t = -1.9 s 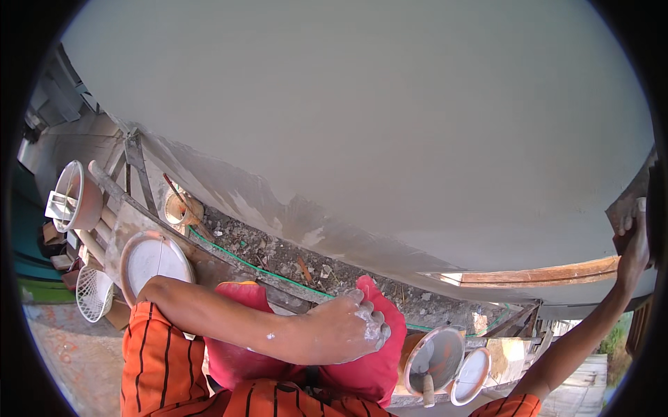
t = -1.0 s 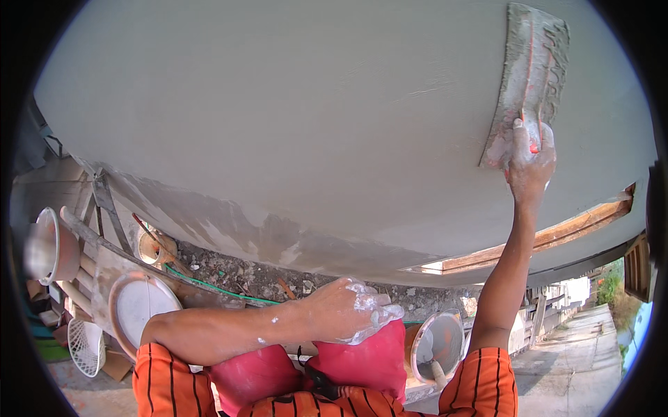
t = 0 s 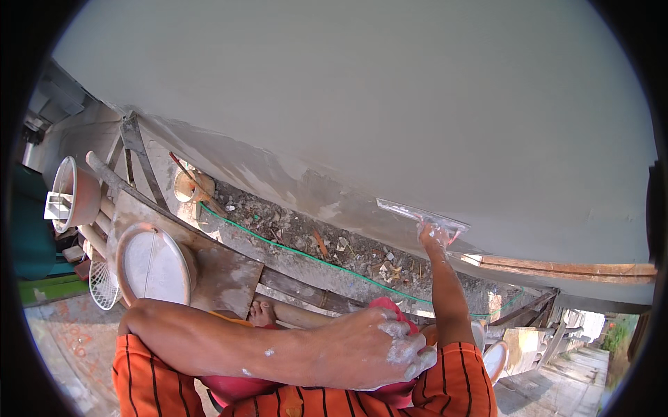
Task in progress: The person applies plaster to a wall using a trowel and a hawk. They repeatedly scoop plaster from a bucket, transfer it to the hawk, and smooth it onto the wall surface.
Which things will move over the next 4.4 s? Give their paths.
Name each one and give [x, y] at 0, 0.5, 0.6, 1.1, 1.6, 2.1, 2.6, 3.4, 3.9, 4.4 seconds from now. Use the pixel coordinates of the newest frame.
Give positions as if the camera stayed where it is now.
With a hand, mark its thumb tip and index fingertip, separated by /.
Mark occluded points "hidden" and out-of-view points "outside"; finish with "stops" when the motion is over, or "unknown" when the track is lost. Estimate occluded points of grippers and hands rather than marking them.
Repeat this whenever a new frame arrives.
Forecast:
long plastering float with orange handle: [423, 216] [399, 232] [384, 218] [615, 135] [555, 210] [493, 211] [371, 186] hidden [422, 45] hidden
left hand: [393, 367]/[424, 346] [396, 359]/[446, 330] [395, 360]/[444, 332] [410, 328]/[438, 315] [390, 369]/[420, 352] [399, 375]/[419, 356] [412, 371]/[437, 359] [510, 402]/[539, 401] unknown
right hand: [421, 225]/[426, 229] [406, 242]/[408, 230] [391, 226]/[396, 215] [590, 198]/[593, 197] [502, 222]/[490, 222] [457, 212]/[451, 212] [381, 203]/[390, 191] unknown

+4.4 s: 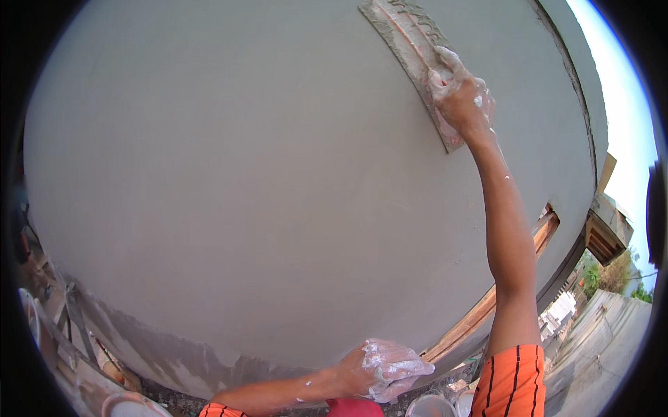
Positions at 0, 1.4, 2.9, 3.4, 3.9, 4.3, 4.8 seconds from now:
long plastering float with orange handle: [420, 60] [496, 97] [293, 213] [349, 294] [490, 229] [352, 340] [333, 380]
left hand: [412, 375]/[433, 367] [405, 385]/[422, 376] [415, 393]/[433, 383] [404, 402]/[425, 395] outside outside [446, 410]/[441, 410]
right hand: [440, 84]/[445, 62] [499, 83]/[506, 69] [330, 238]/[330, 209] [366, 323]/[364, 302] [501, 194]/[500, 179] [358, 349]/[351, 341] [351, 385]/[348, 377]

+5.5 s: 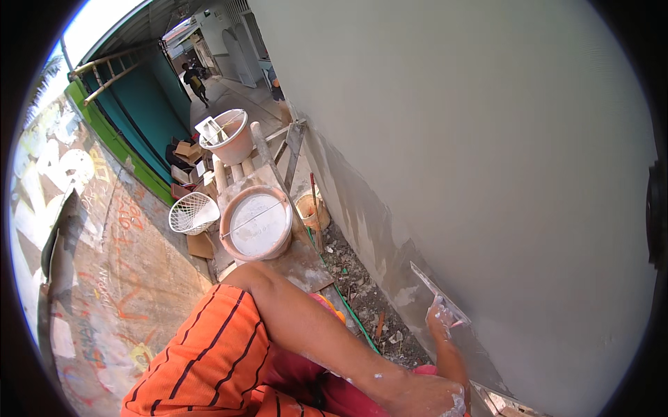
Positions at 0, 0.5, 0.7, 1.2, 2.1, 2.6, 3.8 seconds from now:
long plastering float with orange handle: [438, 293] [549, 179] hidden hidden hidden hidden hidden
left hand: outside [436, 382]/[445, 380] [439, 377]/[447, 382] [444, 371]/[456, 376] [482, 387]/[492, 393] [462, 374]/[468, 378] [451, 364]/[455, 364]
right hand: [429, 308]/[436, 303] [536, 228]/[553, 230] unknown

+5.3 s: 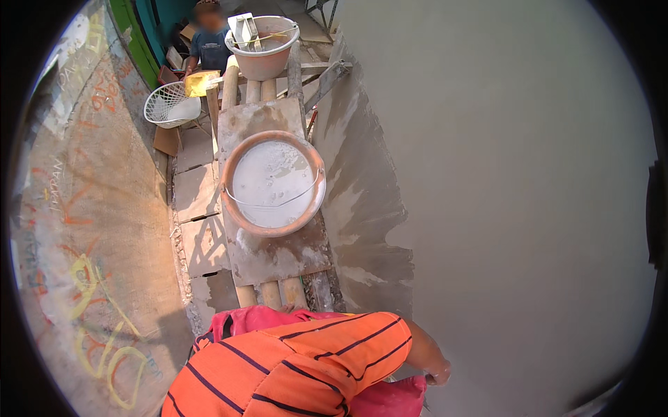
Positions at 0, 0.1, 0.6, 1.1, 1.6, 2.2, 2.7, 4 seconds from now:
long plastering float with orange handle: hidden [592, 335] [485, 370] [422, 374] [414, 390] [404, 392] [396, 376] [392, 391]
left hand: [424, 382]/[431, 379] [425, 381]/[431, 377] [425, 392]/[430, 385] [423, 385]/[414, 386] [412, 385]/[403, 393] [393, 393]/[379, 401] [385, 382]/[372, 390] [384, 400]/[370, 403]

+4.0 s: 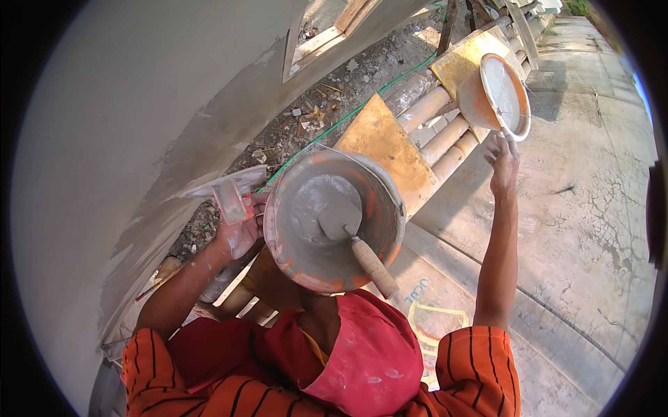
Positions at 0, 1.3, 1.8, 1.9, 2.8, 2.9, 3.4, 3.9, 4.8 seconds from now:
long plastering float with orange handle: [228, 188] [358, 79] [392, 104] [405, 118] [433, 186] [432, 185] [384, 117] [349, 120] [409, 181]
small trowel with wooden handle: [355, 241] [441, 157] [423, 174] [428, 173] [429, 199] [429, 201] [429, 213] [446, 199] [473, 199]
orange bucket of gray plaster: [334, 220] [417, 157] stops
left hand: [247, 194]/[272, 195] [346, 98]/[371, 109] [380, 110]/[391, 114] [394, 122]/[405, 125] [447, 188]/[460, 174] [443, 184]/[454, 167] [381, 126]/[384, 121] [324, 134]/[331, 112] [390, 180]/[396, 166]
right hand: [503, 134]/[499, 128] [455, 170]/[462, 165] [437, 200]/[441, 196] [458, 194]/[462, 187] [438, 232]/[443, 233] [428, 231]/[431, 235] [438, 215]/[429, 229] [454, 205]/[445, 220] [451, 263]/[455, 225]

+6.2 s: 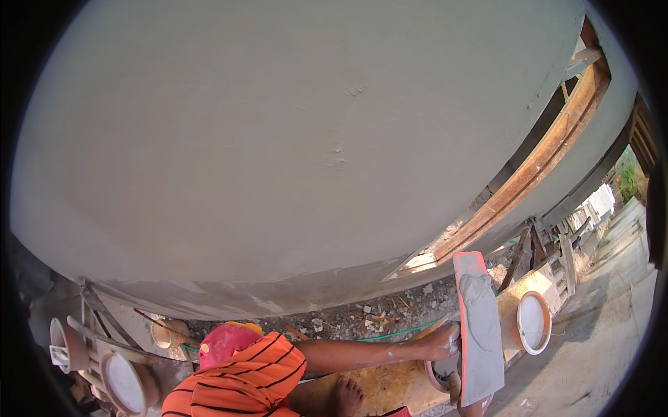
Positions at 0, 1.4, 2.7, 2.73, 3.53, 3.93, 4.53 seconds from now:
long plastering float with orange handle: [478, 328] [349, 286] [332, 295] [330, 296] [431, 110] [423, 206] [348, 277]
left hand: [456, 351]/[460, 338] [357, 299]/[355, 296] [236, 390]/[251, 385] [238, 400]/[250, 394] [338, 390]/[343, 375] [312, 383]/[310, 367] [297, 380]/[294, 364]
right hand: [456, 385]/[468, 374] [371, 298]/[375, 291] [348, 305]/[350, 298] [345, 304]/[348, 297] [428, 178]/[428, 174] [414, 227]/[415, 215] [350, 286]/[354, 280]

